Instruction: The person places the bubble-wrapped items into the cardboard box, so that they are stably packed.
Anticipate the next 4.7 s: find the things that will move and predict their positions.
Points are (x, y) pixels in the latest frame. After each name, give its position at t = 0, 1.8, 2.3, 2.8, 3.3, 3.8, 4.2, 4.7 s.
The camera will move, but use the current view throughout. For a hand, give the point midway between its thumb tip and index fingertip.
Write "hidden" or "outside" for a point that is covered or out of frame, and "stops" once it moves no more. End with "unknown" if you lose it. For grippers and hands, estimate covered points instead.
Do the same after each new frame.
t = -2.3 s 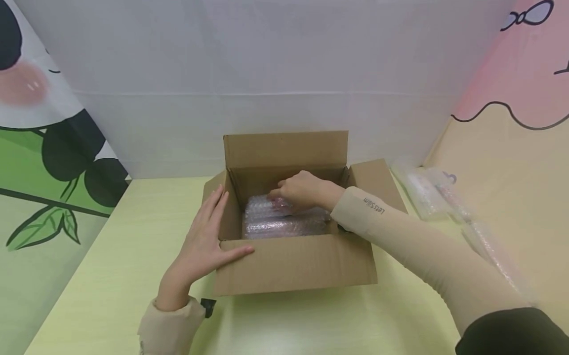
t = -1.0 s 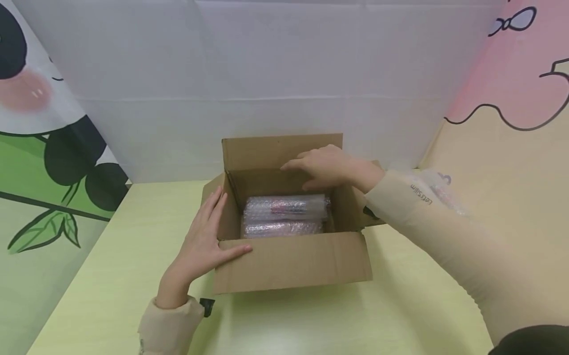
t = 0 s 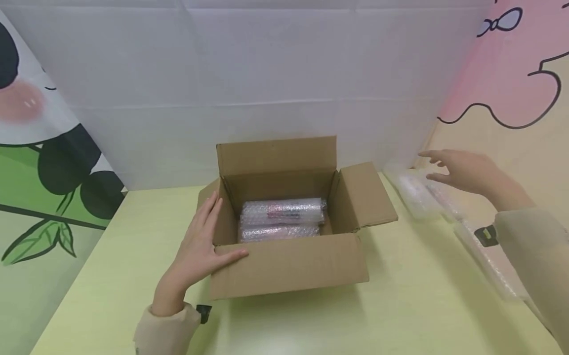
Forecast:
bubble-wrapped pale pink tube: (487, 260) (481, 249) (471, 230) (470, 201) (388, 171) (311, 191) (292, 211) (283, 226)

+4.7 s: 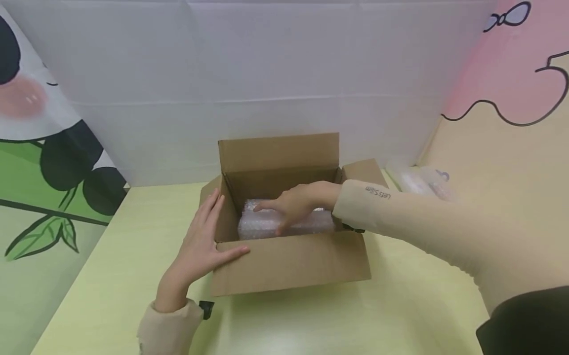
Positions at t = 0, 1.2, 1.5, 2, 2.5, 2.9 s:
right hand: (257, 222) (260, 225) (261, 223) (277, 194) (338, 152) (390, 145)

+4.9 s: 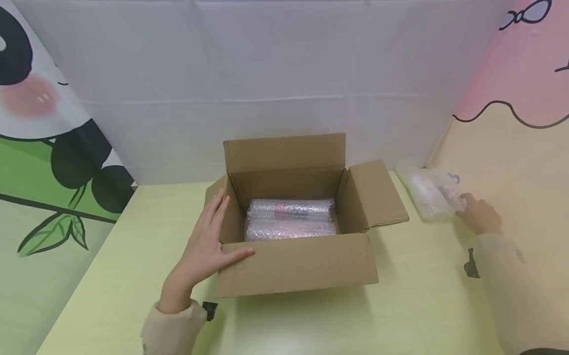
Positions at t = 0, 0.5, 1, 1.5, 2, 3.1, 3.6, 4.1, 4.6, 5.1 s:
bubble-wrapped pink and green tube: (450, 191) (453, 195) (455, 195) (453, 195) (455, 197) (436, 134) (366, 142) (294, 205) (288, 226) (289, 229)
right hand: (451, 204) (455, 208) (455, 202) (450, 197) (452, 198) (447, 145) (378, 154) (310, 202) (295, 218) (292, 221)

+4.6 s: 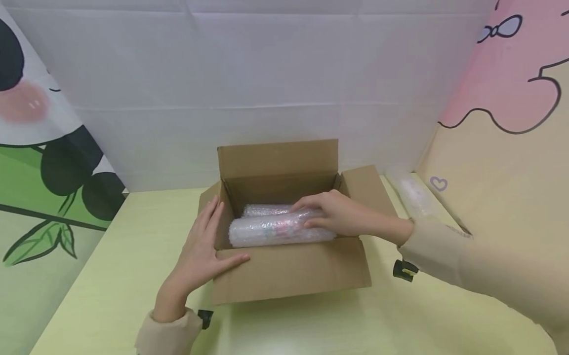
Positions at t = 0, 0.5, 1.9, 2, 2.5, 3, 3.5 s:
right hand: (289, 220) (286, 224) (287, 238) (287, 238) (290, 233) (326, 174) unknown

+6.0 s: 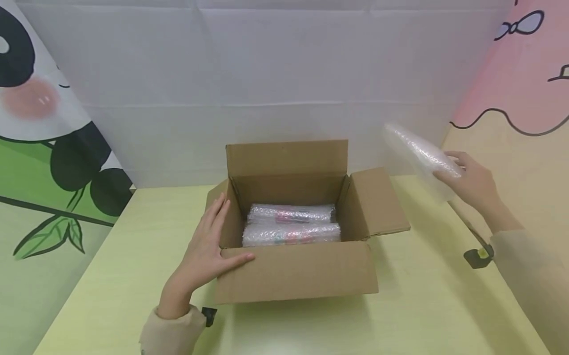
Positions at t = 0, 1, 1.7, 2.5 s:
bubble-wrapped white tube: (424, 161) (309, 188) (291, 208) hidden
right hand: (428, 162) (326, 187) (299, 205) unknown

